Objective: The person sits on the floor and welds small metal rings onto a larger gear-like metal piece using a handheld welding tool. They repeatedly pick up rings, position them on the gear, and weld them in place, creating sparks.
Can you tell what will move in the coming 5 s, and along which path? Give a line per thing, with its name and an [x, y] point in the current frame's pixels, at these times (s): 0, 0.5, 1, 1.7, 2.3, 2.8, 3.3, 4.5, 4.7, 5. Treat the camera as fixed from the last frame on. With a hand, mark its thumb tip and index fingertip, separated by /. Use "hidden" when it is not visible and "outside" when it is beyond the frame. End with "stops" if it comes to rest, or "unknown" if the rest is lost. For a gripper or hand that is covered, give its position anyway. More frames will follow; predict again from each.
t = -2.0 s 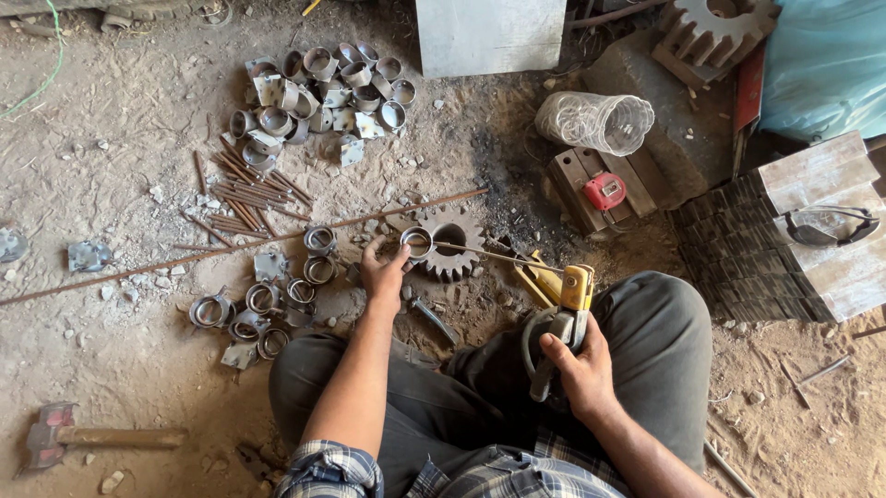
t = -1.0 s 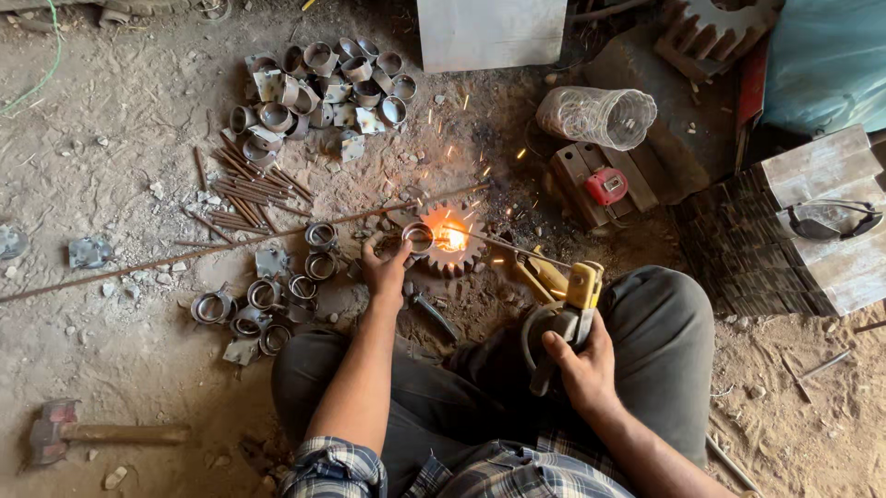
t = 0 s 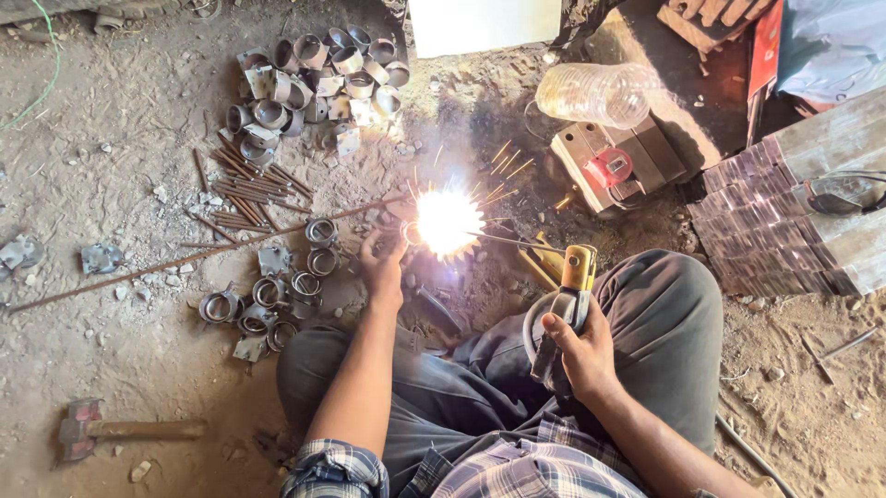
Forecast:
yellow welding electrode holder: [573, 286] [569, 289] [577, 289] [562, 290] [556, 288] [588, 284] [593, 281] [589, 284] stops
left hand: [404, 241]/[380, 231] [403, 238]/[384, 228] [399, 240]/[376, 230] [396, 242]/[384, 234] [393, 242]/[381, 234] [393, 243]/[381, 236] [405, 251]/[397, 239] [410, 234]/[411, 230] [392, 240]/[402, 233] [400, 252]/[399, 247]
right hand: [546, 316]/[556, 304] [543, 323]/[556, 310] [543, 321]/[561, 298] [531, 327]/[551, 301] [524, 325]/[547, 306] [551, 313]/[571, 288] [555, 311]/[572, 294] stops

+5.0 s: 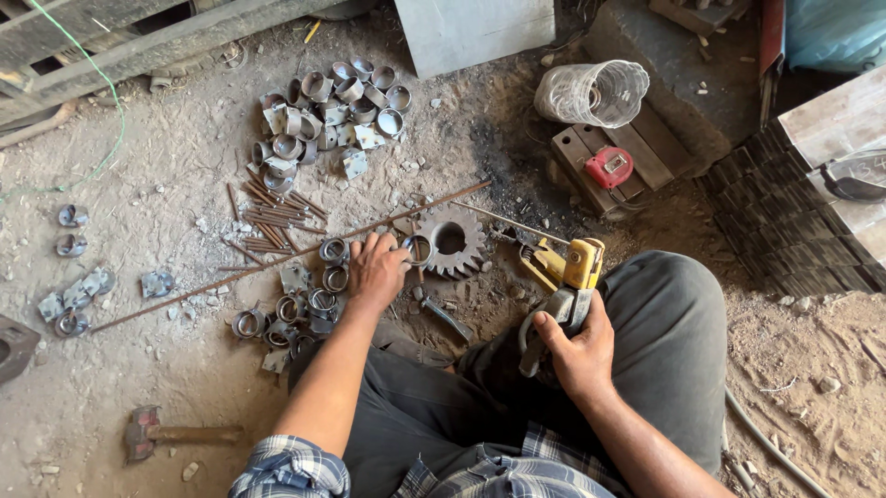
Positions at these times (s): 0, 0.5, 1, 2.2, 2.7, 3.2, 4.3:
yellow welding electrode holder: [577, 284] [579, 286] [578, 286] [553, 291] [556, 289] [567, 289] [563, 282]
left hand: [408, 267]/[407, 263] [421, 260]/[420, 239] [420, 256]/[417, 250] [427, 287]/[413, 256] stops
right hand: [540, 313]/[560, 296] [540, 315]/[560, 298] [540, 315]/[561, 300] [523, 324]/[540, 310] [524, 321]/[543, 307] [531, 320]/[549, 300] [535, 310]/[546, 298]

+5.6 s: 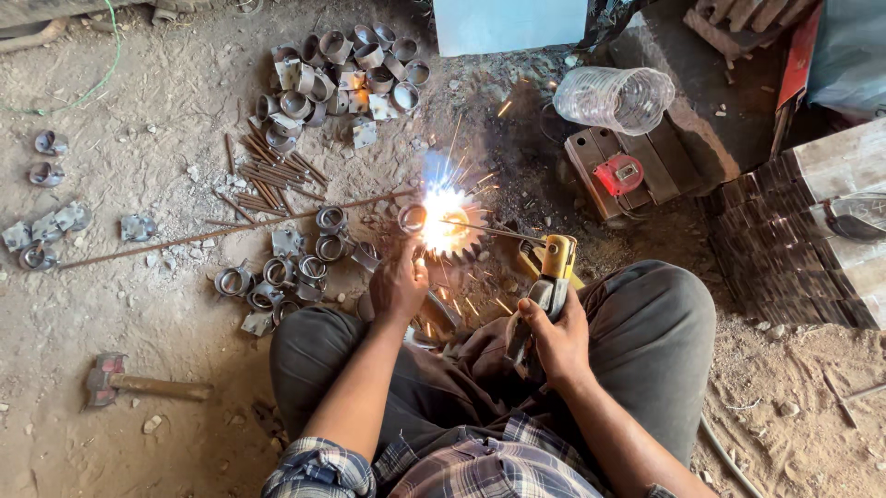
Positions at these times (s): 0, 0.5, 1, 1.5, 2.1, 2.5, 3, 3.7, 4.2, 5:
yellow welding electrode holder: [555, 275] [565, 274] [555, 274] [551, 271] [564, 269] [563, 272] [558, 274] [548, 269] [579, 273] [586, 293]
left hand: [414, 268]/[411, 241] [417, 261]/[414, 263] [417, 265]/[413, 269] [419, 267]/[414, 268] [429, 269]/[423, 272] [475, 352]/[460, 338] [477, 354]/[464, 340] [479, 353]/[464, 338] [479, 359]/[465, 340] [484, 381]/[475, 353]
right hand: [524, 302]/[537, 291] [530, 300]/[547, 279] [522, 299]/[539, 286] [516, 296]/[534, 283] [529, 296]/[546, 279] [530, 298]/[545, 282] [524, 300]/[540, 287] [516, 301]/[533, 291] [543, 298]/[556, 282] [576, 306]/[566, 309]

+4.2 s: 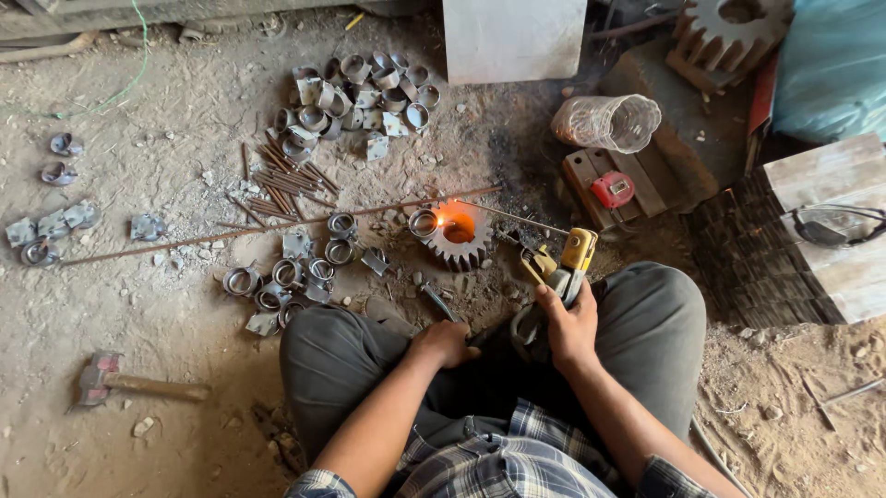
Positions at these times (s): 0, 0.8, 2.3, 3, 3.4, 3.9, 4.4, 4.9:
yellow welding electrode holder: [573, 267] [576, 288] [539, 248] stops
left hand: [478, 356]/[463, 340] [483, 376]/[473, 350] [479, 358]/[468, 339] [479, 349]/[470, 333] [441, 261]/[431, 248] [448, 245]/[434, 245] [436, 238]/[426, 241] [436, 237]/[428, 239]
right hand: [542, 287]/[553, 276] [572, 295]/[562, 299] [594, 216]/[610, 237] [573, 231]/[569, 223] [554, 242]/[556, 232] [555, 235]/[554, 229] stops

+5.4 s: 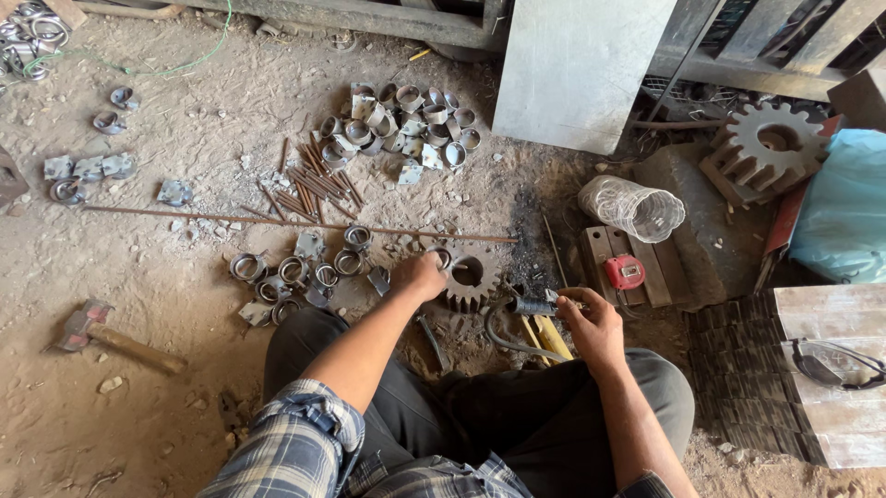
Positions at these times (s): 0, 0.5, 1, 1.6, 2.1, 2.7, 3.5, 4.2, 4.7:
metal ring with bracket plate: [438, 259] [423, 256] [278, 273] [320, 251] stops
left hand: [443, 278]/[440, 274] [414, 248]/[408, 250] [288, 267]/[273, 272] [358, 296]/[349, 294] [358, 288]/[355, 291] [367, 298]/[362, 295] [380, 299]/[360, 320] [404, 211]/[400, 206] [408, 178]/[403, 163]
right hand: [560, 299]/[560, 293] [564, 301]/[562, 295] [557, 298]/[555, 292] [549, 323]/[556, 312] [538, 334]/[544, 318] [537, 326]/[545, 313] [533, 317]/[537, 305] [532, 311]/[532, 303] [541, 313]/[543, 311]

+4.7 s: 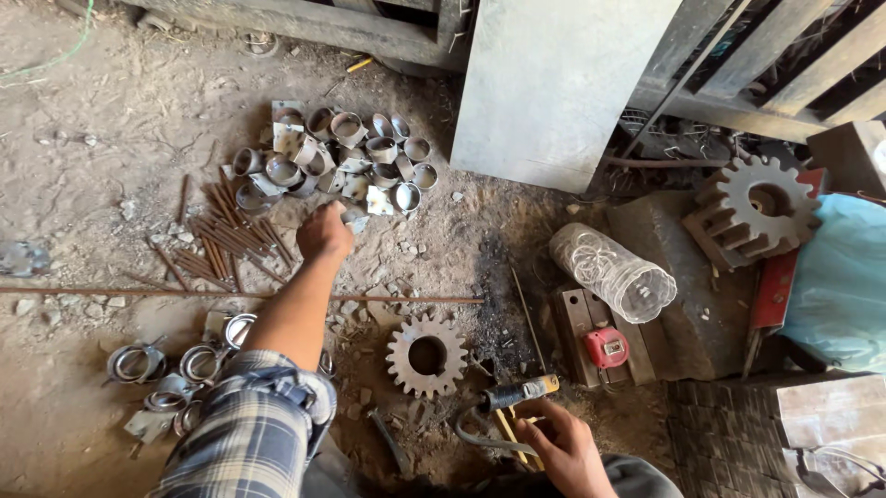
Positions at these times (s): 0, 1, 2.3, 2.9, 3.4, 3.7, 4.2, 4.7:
metal ring with bracket plate: [353, 217] outside [368, 438] [364, 446] [369, 441] [370, 454] [388, 463] outside
thin shiny metal ring: hidden hidden hidden hidden hidden hidden [512, 414] outside
left hand: [351, 227]/[343, 208] outside/[383, 470] [355, 441]/[359, 414] [371, 431]/[367, 405] [376, 424]/[372, 406] [366, 417]/[374, 402] [381, 436]/[396, 394] [378, 484]/[402, 469]
right hand: [522, 423]/[522, 415] outside/[433, 470] [382, 455]/[396, 424] [638, 339]/[643, 324] [602, 286]/[596, 280] [599, 286]/[590, 281] [520, 454]/[515, 433] outside

